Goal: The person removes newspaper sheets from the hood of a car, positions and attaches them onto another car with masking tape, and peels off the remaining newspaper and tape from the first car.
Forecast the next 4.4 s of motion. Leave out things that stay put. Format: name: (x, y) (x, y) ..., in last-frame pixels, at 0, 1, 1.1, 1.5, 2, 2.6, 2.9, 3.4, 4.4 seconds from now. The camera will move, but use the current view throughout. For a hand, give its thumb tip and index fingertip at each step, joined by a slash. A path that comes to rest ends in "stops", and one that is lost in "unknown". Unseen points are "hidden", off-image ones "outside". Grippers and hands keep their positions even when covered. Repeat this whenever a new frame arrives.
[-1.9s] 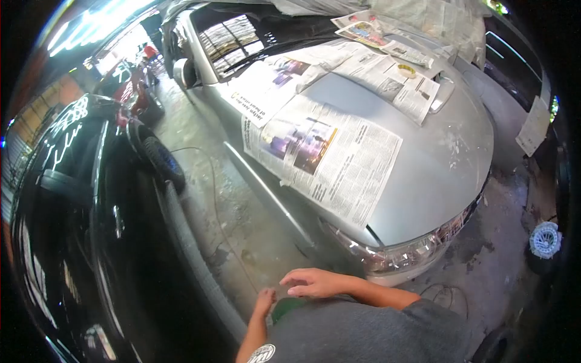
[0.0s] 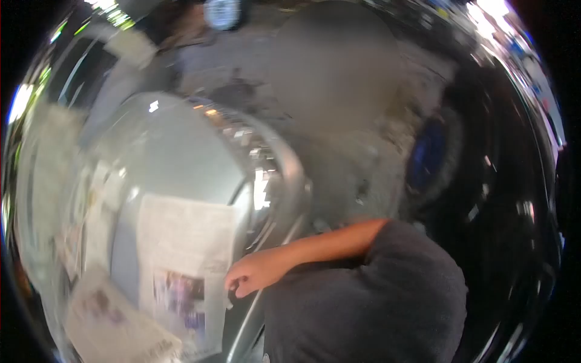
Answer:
newspaper sheet with taped edge: (113, 325) (131, 269) (135, 265) (132, 264) (133, 261) (143, 248) (150, 249) (126, 267) (112, 304)

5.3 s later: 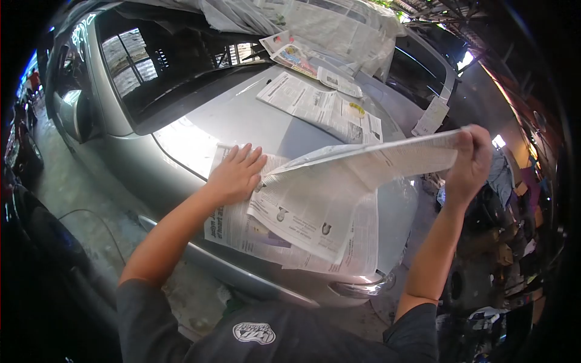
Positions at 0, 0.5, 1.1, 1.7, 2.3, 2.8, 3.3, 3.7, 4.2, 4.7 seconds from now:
newspaper sheet with taped edge: (331, 186) (396, 266) (401, 311) outside outside outside outside outside outside outside
left hand: (257, 175)/(262, 155) (263, 178)/(268, 159) (327, 321)/(338, 309) outside (378, 356)/(379, 354) outside outside outside outside outside
right hand: (464, 132)/(464, 132) (510, 248)/(508, 242) (502, 304)/(503, 303) outside outside outside unknown

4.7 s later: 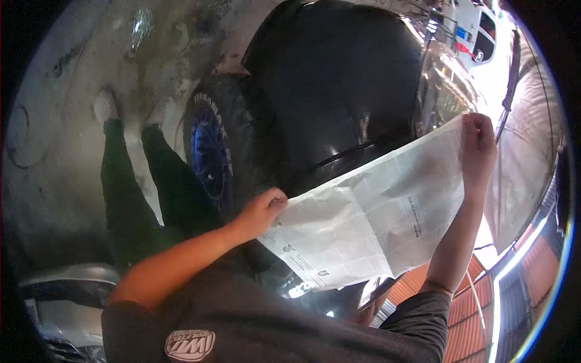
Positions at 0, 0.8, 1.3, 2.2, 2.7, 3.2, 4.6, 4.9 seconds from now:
newspaper sheet with taped edge: (372, 218) (366, 207) (365, 205) (369, 201) (368, 201) (370, 198) (379, 191) (376, 192)
left hand: (285, 205)/(284, 204) (292, 189)/(291, 193) (293, 189)/(292, 193) (313, 228)/(320, 194) (312, 232)/(319, 195) (315, 236)/(318, 194) (352, 220)/(351, 178) (357, 217)/(357, 173)
right hand: (468, 119)/(468, 117) (491, 134)/(489, 139) (487, 125)/(487, 128) (475, 123)/(474, 127) (496, 136)/(495, 134) (497, 131)/(498, 131) (475, 124)/(477, 127) (501, 208)/(499, 195)

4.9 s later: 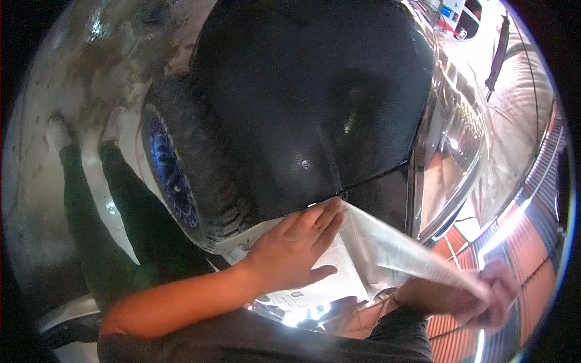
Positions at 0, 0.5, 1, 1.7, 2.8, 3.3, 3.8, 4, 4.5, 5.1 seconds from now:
newspaper sheet with taped edge: (359, 254) (366, 252) (371, 240) (371, 246) (382, 235) (382, 233) (396, 249) (420, 239) (393, 246) (368, 227)
left hand: (335, 268)/(336, 216) (336, 264)/(338, 213) (343, 256)/(347, 206) (342, 253)/(353, 205) (374, 253)/(375, 198) (394, 248)/(390, 189) (414, 239)/(418, 174) (417, 225)/(426, 168) (471, 160)/(462, 126) (337, 182)/(335, 163)
right hand: (495, 292)/(499, 276) (506, 240)/(506, 236) (490, 165)/(490, 165) (497, 224)/(500, 224) (482, 149)/(482, 151) (480, 148)/(480, 148) (461, 249)/(492, 235) (353, 299)/(379, 283) (326, 293)/(340, 281) (281, 318)/(297, 307)

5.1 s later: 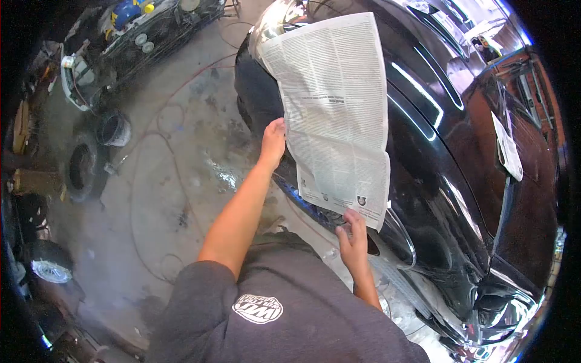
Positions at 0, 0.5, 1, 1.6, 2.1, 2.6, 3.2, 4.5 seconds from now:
newspaper sheet with taped edge: (336, 118) (335, 116) (333, 112) (332, 109) (336, 109) (327, 105) (334, 108) (334, 108)
left hand: (283, 125)/(285, 120) (284, 127)/(288, 120) (281, 116)/(286, 116) (278, 119)/(285, 114) (278, 127)/(286, 120) (270, 126)/(278, 118) (275, 123)/(284, 117) (276, 139)/(284, 117)
right hand: (339, 230)/(346, 213) (351, 226)/(355, 210) (280, 187)/(284, 169) (264, 189)/(272, 174) (258, 93)/(261, 69) (255, 93)/(258, 77) (293, 142)/(299, 129) (284, 150)/(292, 137)

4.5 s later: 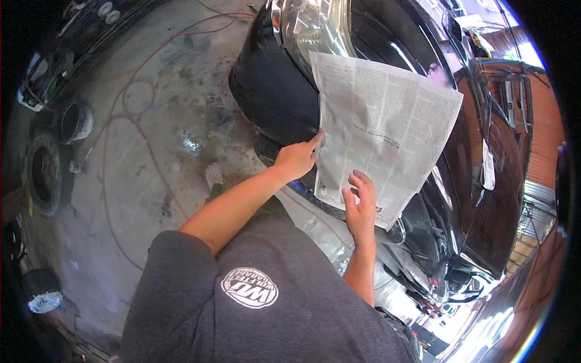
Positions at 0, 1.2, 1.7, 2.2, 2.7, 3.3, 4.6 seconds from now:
newspaper sheet with taped edge: (377, 136) (362, 148) (352, 145) (333, 155) (332, 144) (330, 143) (327, 129)
right hand: (346, 190)/(351, 176) (309, 60)/(317, 47) (292, 74)/(300, 71) (300, 184)/(290, 177) (302, 96)/(304, 92) (306, 101)/(306, 93) (304, 69)/(304, 64)

